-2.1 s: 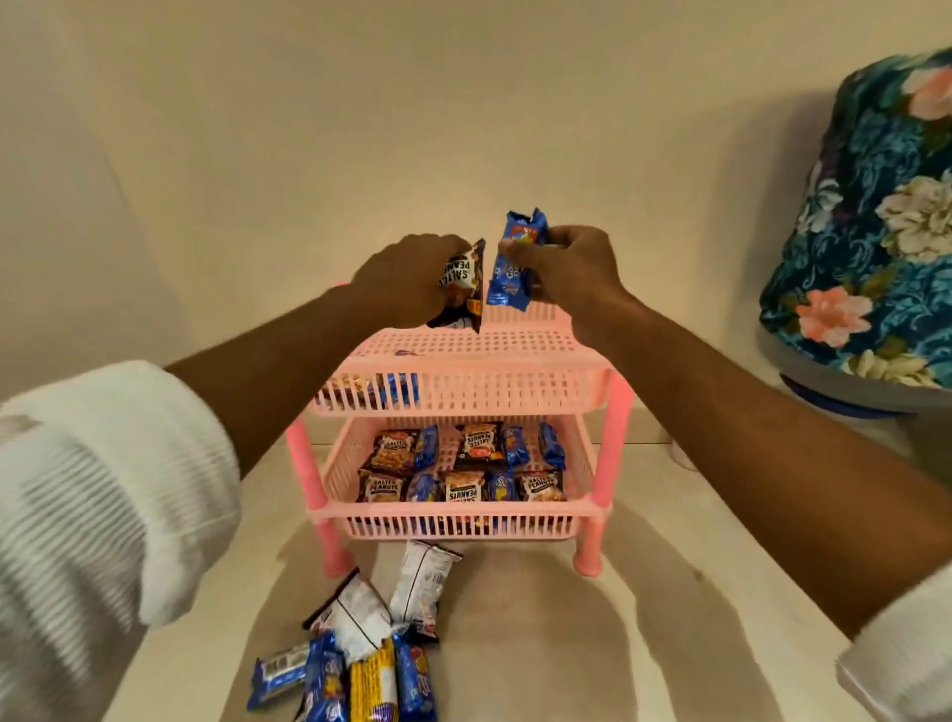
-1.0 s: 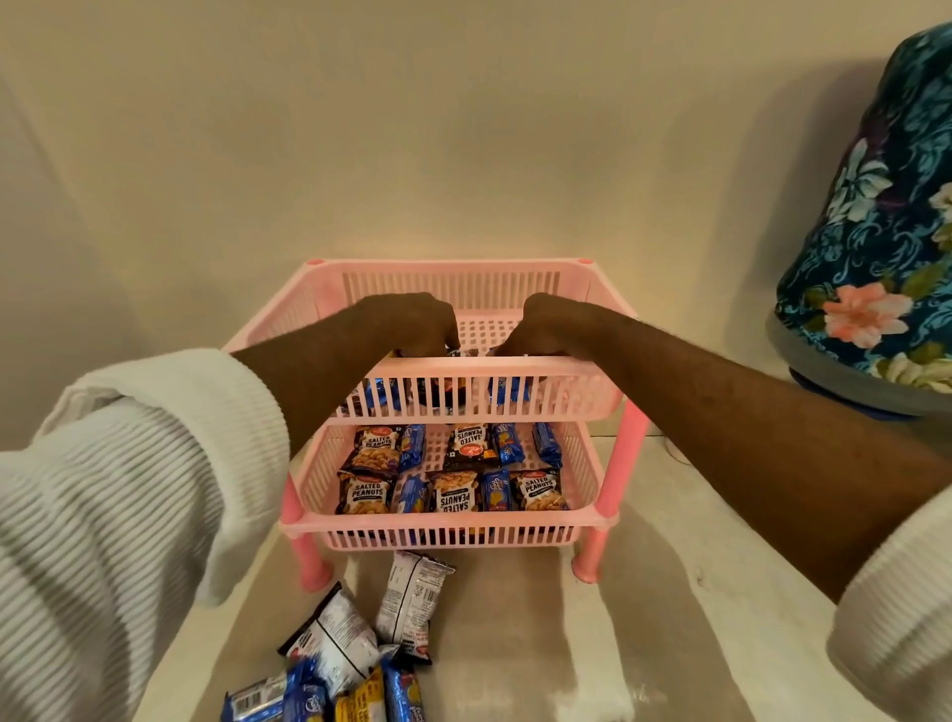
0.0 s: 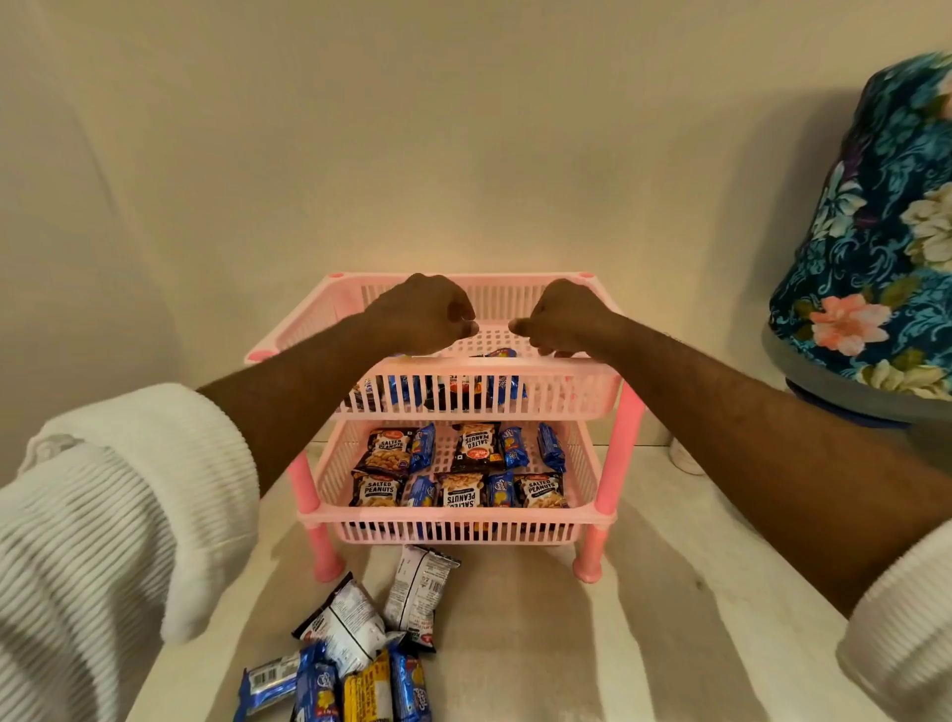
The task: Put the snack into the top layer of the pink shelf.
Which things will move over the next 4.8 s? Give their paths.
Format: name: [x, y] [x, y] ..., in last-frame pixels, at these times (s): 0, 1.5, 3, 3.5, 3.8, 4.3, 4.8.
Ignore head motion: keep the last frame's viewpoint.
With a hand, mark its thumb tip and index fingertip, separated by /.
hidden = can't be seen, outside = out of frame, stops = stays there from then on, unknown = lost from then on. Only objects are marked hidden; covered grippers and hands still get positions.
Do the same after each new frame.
dark salted peanuts packet: [419, 595] [419, 591] [523, 582] [532, 512] [556, 399] [560, 325] [558, 378]
blue biscuit packet: [411, 686] [421, 709] [487, 617] [494, 542] [506, 426] [497, 289] [491, 317]
left hand: [478, 327]/[472, 318] outside/[423, 647] [506, 657]/[502, 566] [512, 580]/[510, 489] [519, 468]/[525, 373] [505, 315]/[506, 248] [495, 338]/[496, 282]
right hand: [508, 327]/[534, 332] [407, 589]/[422, 576] [539, 541]/[495, 551] [539, 503]/[532, 495] [587, 382]/[595, 358] [580, 304]/[548, 294] [545, 355]/[522, 339]

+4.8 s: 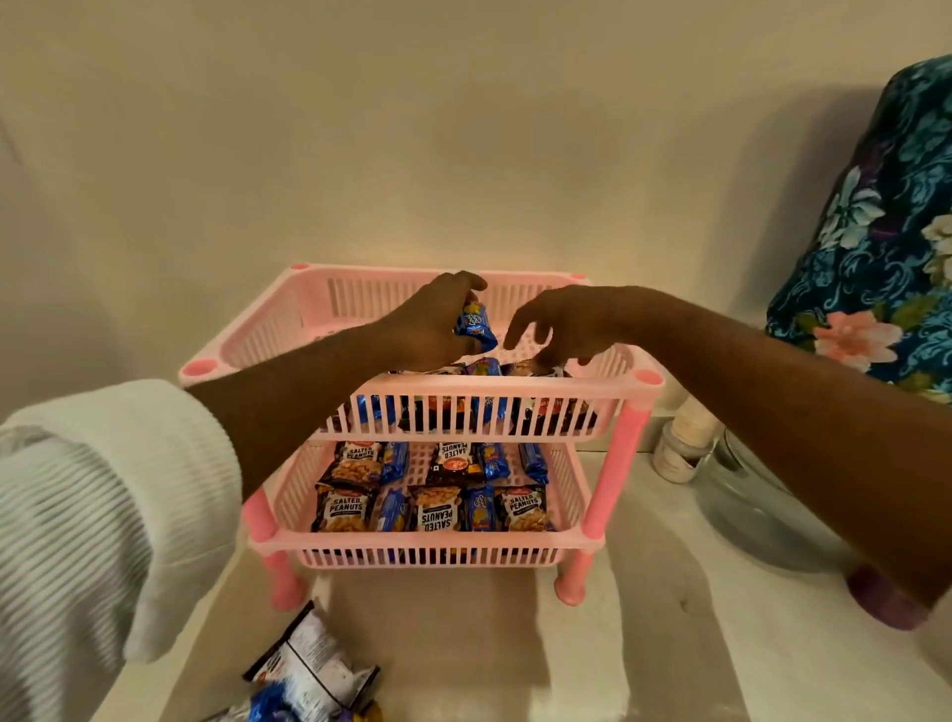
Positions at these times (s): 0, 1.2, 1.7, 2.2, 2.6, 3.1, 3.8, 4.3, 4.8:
blue biscuit packet: [474, 323] [540, 331] [545, 336] [555, 348] stops
dark salted peanuts packet: outside outside outside outside outside outside outside outside [539, 551]
blue biscuit packet: outside outside outside outside outside outside outside outside [461, 564]
left hand: [480, 348]/[482, 284] [478, 350]/[473, 327] [490, 370]/[493, 355] [469, 341]/[473, 330] [455, 479]/[464, 436] outside outside outside [486, 598]/[476, 468]
right hand: [535, 369]/[509, 349] [520, 344]/[547, 329] [527, 344]/[546, 325] [528, 319]/[553, 304] [497, 367]/[504, 369] outside outside outside [546, 510]/[567, 461]

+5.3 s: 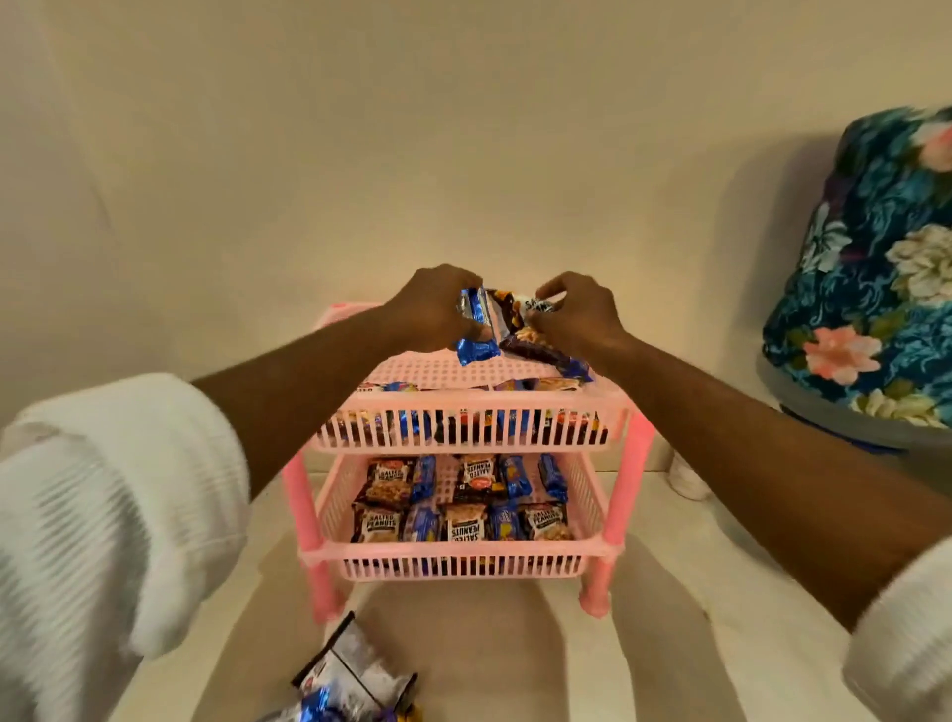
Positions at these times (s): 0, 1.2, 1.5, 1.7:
dark salted peanuts packet: [525, 327] [509, 358] [513, 367] [513, 367]
blue biscuit packet: [478, 325] [477, 365] stops
left hand: [489, 338]/[477, 278] [477, 368]/[479, 338] [458, 342]/[463, 332] [415, 315]/[434, 314]
right hand: [526, 312]/[540, 296] [527, 371]/[518, 353] [510, 345]/[515, 319] [487, 330]/[495, 318]

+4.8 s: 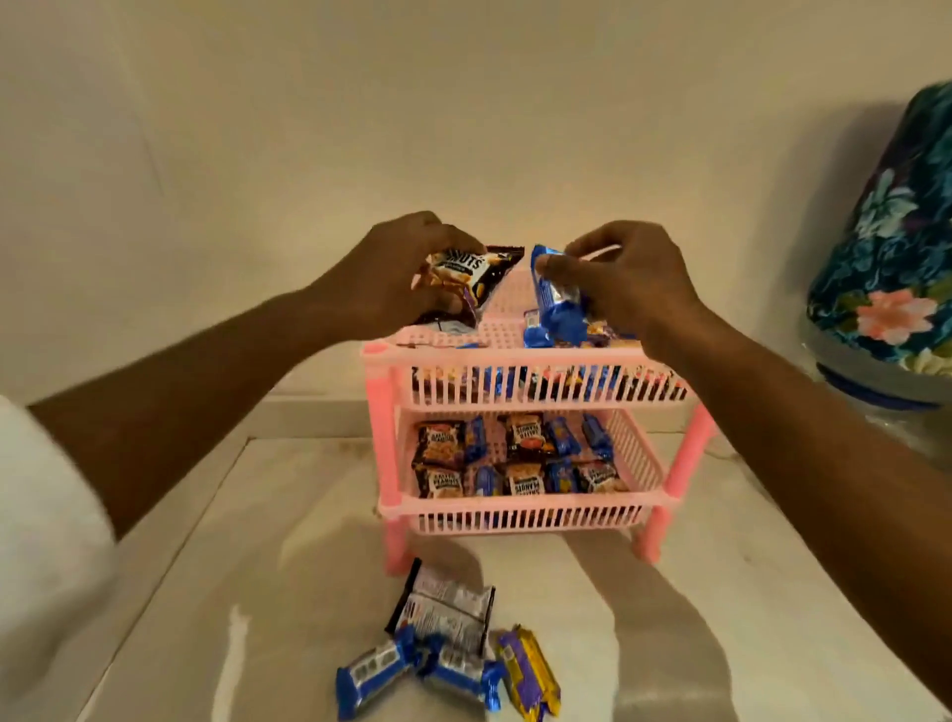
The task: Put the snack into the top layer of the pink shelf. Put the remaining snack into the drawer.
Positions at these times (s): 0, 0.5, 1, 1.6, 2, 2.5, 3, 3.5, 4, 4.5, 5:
dark salted peanuts packet: [466, 278] [463, 302] [464, 319] [458, 326] [448, 326] [448, 326] [448, 326] hidden hidden hidden hidden
blue biscuit packet: [556, 295] [513, 303] [508, 332] [500, 327] [500, 320] [500, 320] [500, 320] [500, 320] hidden hidden hidden
left hand: [454, 308]/[475, 251] [429, 306]/[460, 303] [437, 333]/[467, 313] [439, 334]/[467, 311] [434, 321]/[465, 299] [488, 305]/[498, 269] [610, 510]/[633, 445] outside outside stops
right hand: [537, 262]/[568, 261] [487, 289]/[511, 294] [488, 321]/[512, 316] [484, 320]/[507, 312] [492, 300]/[518, 299] [523, 283]/[531, 279] [638, 450]/[638, 426] outside outside outside outside

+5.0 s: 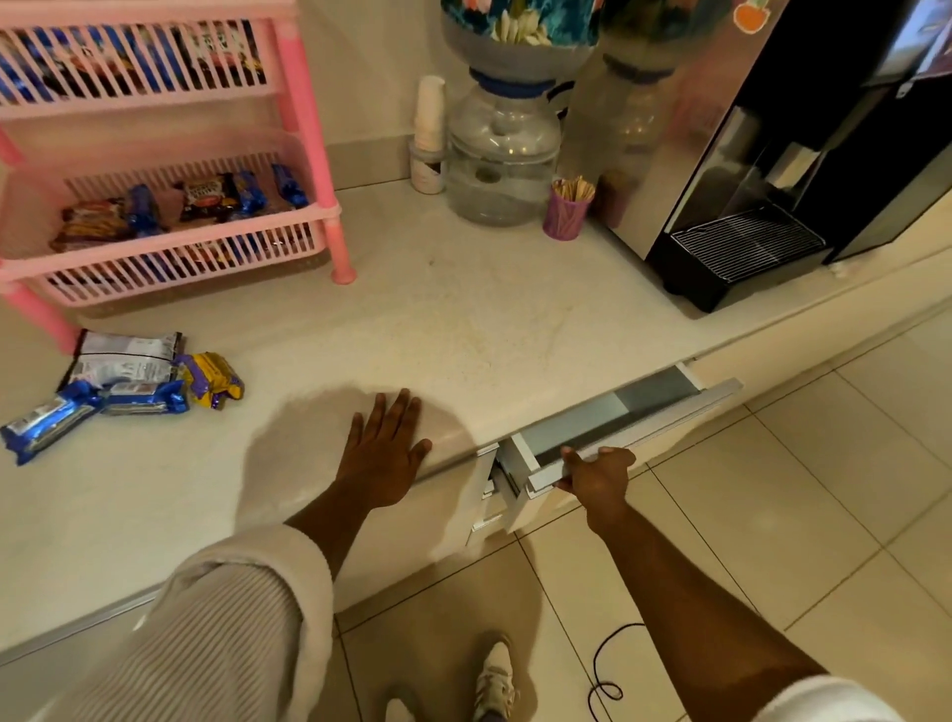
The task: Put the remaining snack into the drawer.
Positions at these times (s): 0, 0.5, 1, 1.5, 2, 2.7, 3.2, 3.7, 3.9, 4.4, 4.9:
yellow and purple snack packet: [211, 378] [211, 378] [211, 378] [211, 378] [211, 378] [206, 380] [244, 383] [442, 366] [540, 366] [622, 432] [602, 488]
blue biscuit packet: [144, 396] [144, 396] [144, 396] [144, 396] [144, 396] [150, 392] [180, 401] [422, 400] [540, 411] [614, 471] [597, 514]
white drawer: [617, 436] [629, 464] [624, 468] [618, 464] [586, 502] stops
left hand: [426, 440]/[413, 396] [426, 441]/[413, 404] [437, 450]/[423, 416] [437, 452]/[425, 415] [348, 458]/[326, 430] [170, 398]/[135, 377] [200, 411]/[165, 383] [444, 421]/[415, 380] [557, 426]/[530, 389] [617, 493]/[593, 444] [596, 531]/[572, 494]
right hand: [566, 451]/[598, 450] [595, 514]/[608, 515] [615, 545]/[621, 535] [616, 555]/[623, 540] [482, 445]/[491, 444] [209, 405]/[184, 358] [242, 408]/[221, 372] [442, 397]/[444, 353] [529, 393]/[543, 357] [623, 457]/[617, 432] [604, 497]/[600, 483]

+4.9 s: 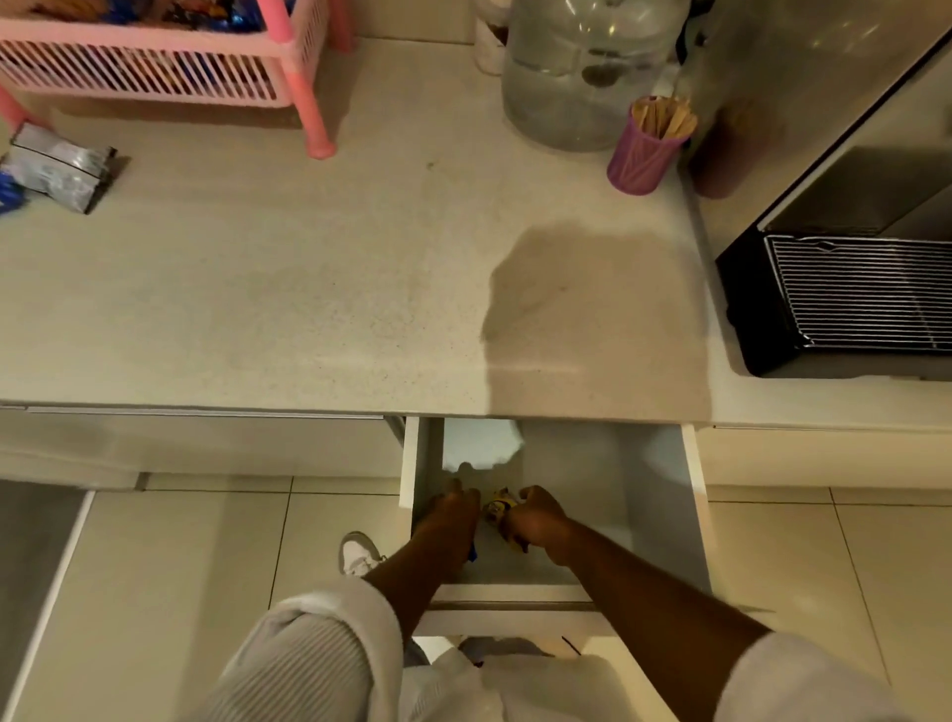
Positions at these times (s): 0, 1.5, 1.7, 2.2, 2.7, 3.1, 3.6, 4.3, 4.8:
yellow and purple snack packet: [506, 515] [490, 531] [484, 534] [484, 534] [484, 534] [484, 534] [484, 534] [484, 534] hidden
blue biscuit packet: [470, 542] hidden hidden [439, 518] stops
blue biscuit packet: [9, 192] [9, 192] [9, 192] [9, 192] [9, 192] outside [48, 210] [399, 321] [529, 470]
dark salted peanuts packet: [59, 167] [59, 167] [59, 167] [59, 167] [59, 167] [52, 165] [127, 180] [436, 332] [578, 491]
left hand: [463, 557]/[468, 503] [471, 526]/[472, 498] [483, 518]/[487, 492] [333, 344]/[353, 343] [8, 233]/outside outside [41, 212]/[11, 189] [398, 324]/[379, 298] [549, 470]/[538, 453]
right hand: [498, 526]/[516, 506] [507, 532]/[526, 514] [495, 510]/[504, 490] [358, 343]/[372, 345] [137, 210]/[132, 182] [67, 207]/[25, 157] [132, 213]/[117, 175] [407, 332]/[422, 323] [567, 511]/[566, 475]

